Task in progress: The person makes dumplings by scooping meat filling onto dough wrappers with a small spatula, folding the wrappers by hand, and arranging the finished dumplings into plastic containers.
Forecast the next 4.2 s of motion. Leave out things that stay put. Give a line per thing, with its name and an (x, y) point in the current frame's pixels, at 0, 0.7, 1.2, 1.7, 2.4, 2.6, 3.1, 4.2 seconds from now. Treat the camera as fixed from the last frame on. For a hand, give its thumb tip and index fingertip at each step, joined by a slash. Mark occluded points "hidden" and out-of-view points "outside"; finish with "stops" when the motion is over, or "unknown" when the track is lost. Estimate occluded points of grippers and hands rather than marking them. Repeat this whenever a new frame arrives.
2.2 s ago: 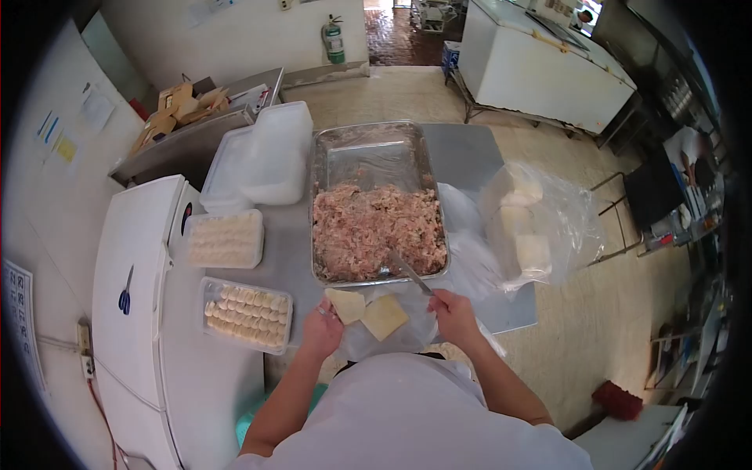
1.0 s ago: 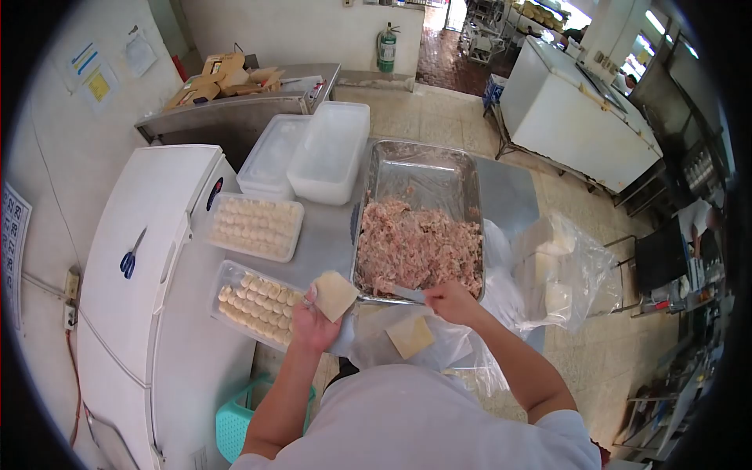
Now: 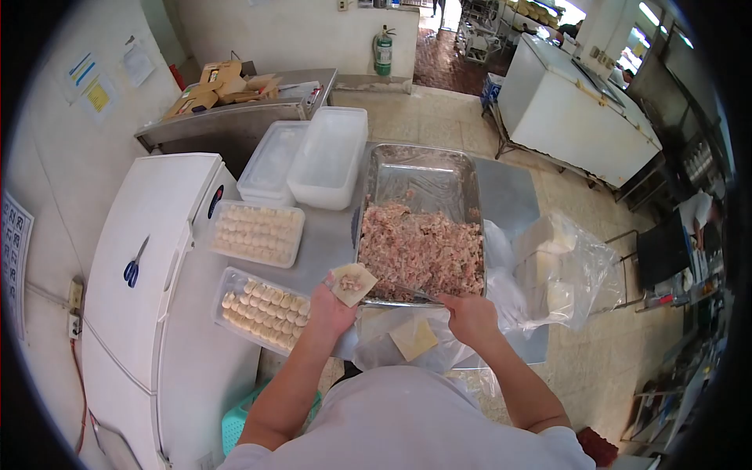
small metal spatula: (432, 298) (410, 295) (391, 293) (385, 304) (402, 295) (417, 305) (427, 326) (399, 324)
square dumpling wrapper: (351, 283) (347, 291) (352, 286) (353, 293) (357, 287) (355, 289) (366, 297) (369, 313)
left hand: (331, 272)/(350, 266) (325, 278)/(349, 274) (329, 274)/(354, 271) (332, 279)/(354, 277) (333, 282)/(351, 273) (332, 282)/(352, 275) (342, 282)/(366, 280) (381, 325)/(373, 311)
right hand: (455, 312)/(442, 299) (438, 304)/(429, 299) (425, 313)/(410, 299) (427, 317)/(407, 306) (425, 322)/(418, 305) (434, 328)/(431, 318) (446, 354)/(442, 339) (431, 342)/(415, 329)

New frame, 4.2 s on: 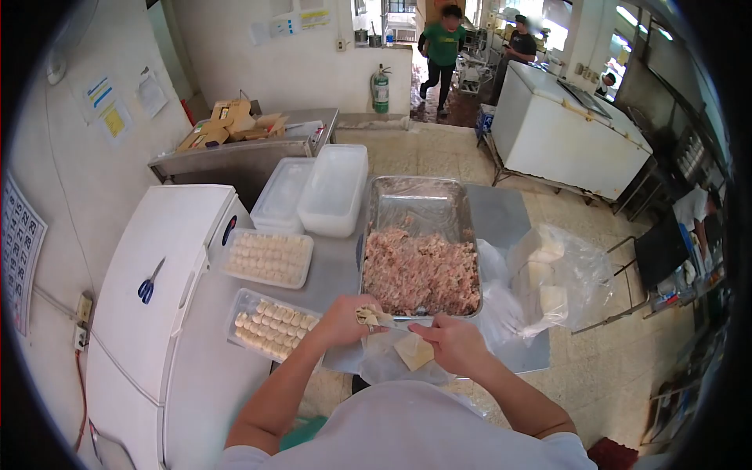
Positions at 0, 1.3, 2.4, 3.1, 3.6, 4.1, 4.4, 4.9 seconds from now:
small metal spatula: (399, 325) (381, 309) (355, 324) (406, 307) (453, 317) (464, 314) (448, 310) (460, 307)
square dumpling wrapper: (372, 317) (319, 328) (248, 306) (249, 301) hidden hidden hidden hidden
square dumpling wrapper: hidden hidden hidden (402, 348) (433, 349) (415, 343) (372, 330) (363, 340)
left hand: (384, 328)/(376, 316) (322, 324)/(327, 333) (251, 311)/(244, 311) (252, 298)/(253, 296) (433, 357)/(429, 350) (408, 336)/(410, 333) (356, 320)/(367, 316) (350, 332)/(363, 329)
right hand: (430, 341)/(415, 330) (386, 337)/(386, 340) (362, 348)/(362, 350) (413, 332)/(412, 341) (456, 342)/(452, 344) (471, 341)/(467, 340) (474, 321)/(468, 316) (479, 312)/(476, 312)

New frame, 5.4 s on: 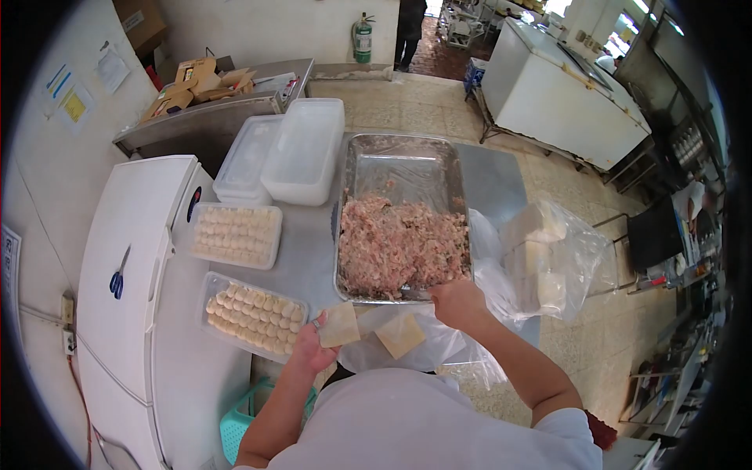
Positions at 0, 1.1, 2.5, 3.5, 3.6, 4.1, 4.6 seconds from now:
small metal spatula: (421, 293) (374, 294) (351, 316) (363, 319) (356, 299) (332, 311) (332, 316)
square dumpling wrapper: (338, 324) (337, 276) (317, 305) (335, 349) (320, 345) (206, 298) (217, 287)
left hand: (321, 312)/(341, 309) (312, 264)/(336, 257) (333, 316)/(325, 295) (358, 348)/(352, 347) (342, 341)/(340, 342) (213, 291)/(218, 299) (226, 288)/(219, 289)
right hand: (438, 300)/(435, 298) (410, 324)/(396, 309) (382, 336)/(372, 325) (355, 336)/(356, 330) (358, 333)/(358, 328) (343, 342)/(344, 341) (340, 347)/(341, 345)

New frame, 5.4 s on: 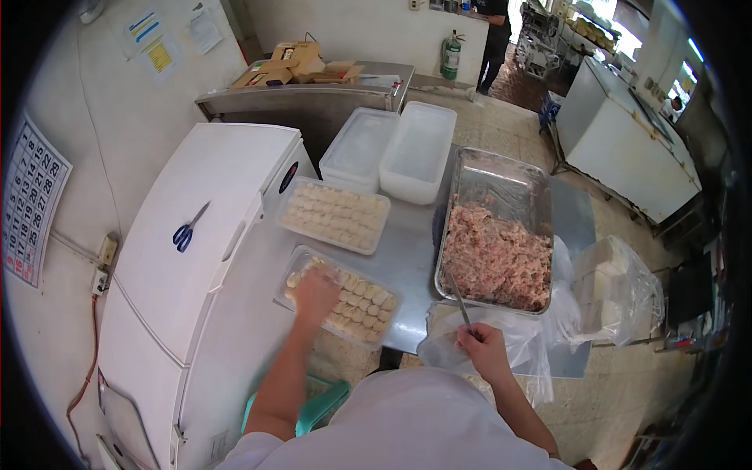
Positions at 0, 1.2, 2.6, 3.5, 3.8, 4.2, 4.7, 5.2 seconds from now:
small metal spatula: (459, 303) (492, 298) (509, 311) (501, 295) (493, 296) (492, 292) (477, 291) (474, 295)
square dumpling wrapper: (478, 343) (478, 343) (487, 342) (434, 319) (427, 314) (420, 303) (417, 307) (415, 309)
left hand: (338, 280)/(333, 270) (398, 304)/(396, 294) (487, 331)/(488, 330) (421, 303)/(438, 302) (412, 299)/(431, 296) (405, 288)/(424, 285) (402, 293)/(421, 289) (399, 296)/(421, 291)
right hand: (462, 334)/(458, 336) (495, 328)/(492, 334) (505, 339)/(504, 336) (516, 310)/(508, 302) (510, 307)/(505, 306) (509, 306)/(503, 301) (497, 304)/(493, 303) (495, 304)/(490, 300)

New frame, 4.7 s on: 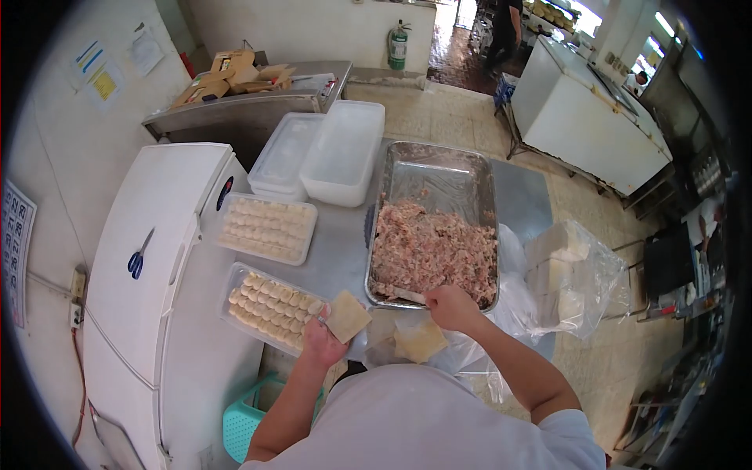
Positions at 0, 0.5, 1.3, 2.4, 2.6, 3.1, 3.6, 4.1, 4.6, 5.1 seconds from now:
small metal spatula: (410, 295) (406, 300) (413, 301) (407, 301) (404, 302) (377, 318) (371, 316) (387, 315) (402, 320) (397, 311)
square dumpling wrapper: (347, 316) (345, 318) (340, 289) (342, 309) (353, 312) (348, 308) (337, 297) (363, 285) (355, 305) (374, 340)
left hand: (326, 304)/(348, 297) (324, 307)/(348, 300) (316, 280)/(335, 274) (323, 295)/(344, 292) (334, 299)/(351, 296) (325, 301)/(344, 293) (312, 289)/(332, 284) (348, 292)/(355, 288) (371, 320)/(363, 304) (397, 354)/(386, 341)
right hand: (433, 307)/(429, 306) (429, 307)/(425, 303) (442, 322)/(429, 307) (432, 308)/(428, 309) (430, 310)/(423, 308) (411, 342)/(395, 323) (409, 344)/(392, 324) (400, 334)/(391, 318) (447, 339)/(433, 324) (390, 340)/(392, 338)

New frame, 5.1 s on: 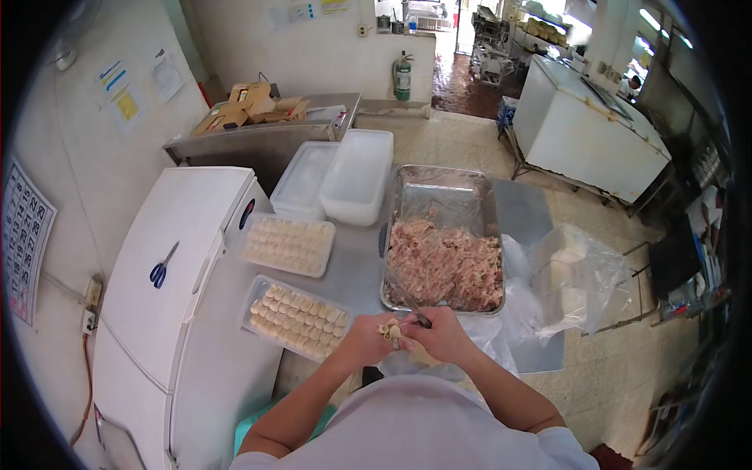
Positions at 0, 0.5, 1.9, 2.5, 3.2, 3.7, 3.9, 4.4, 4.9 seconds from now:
small metal spatula: (410, 303) (385, 291) (349, 309) (355, 310) (361, 312) (383, 317) (394, 314) (454, 313) (467, 323)
square dumpling wrapper: (390, 333) (316, 321) (253, 297) (253, 298) (263, 296) (260, 303) (263, 303) hidden hidden
left hand: (411, 343)/(401, 333) (319, 311)/(322, 321) (253, 296)/(253, 296) (253, 300)/(257, 296) (262, 298)/(262, 299) (264, 297)/(264, 300) (264, 298)/(264, 300) (300, 304)/(301, 299) (440, 356)/(435, 351)
right hand: (405, 329)/(406, 329) (389, 322)/(389, 327) (353, 336)/(354, 338) (360, 337)/(360, 339) (366, 341)/(366, 343) (387, 344)/(386, 346) (400, 345)/(400, 350) (453, 340)/(450, 343) (470, 350)/(467, 351)

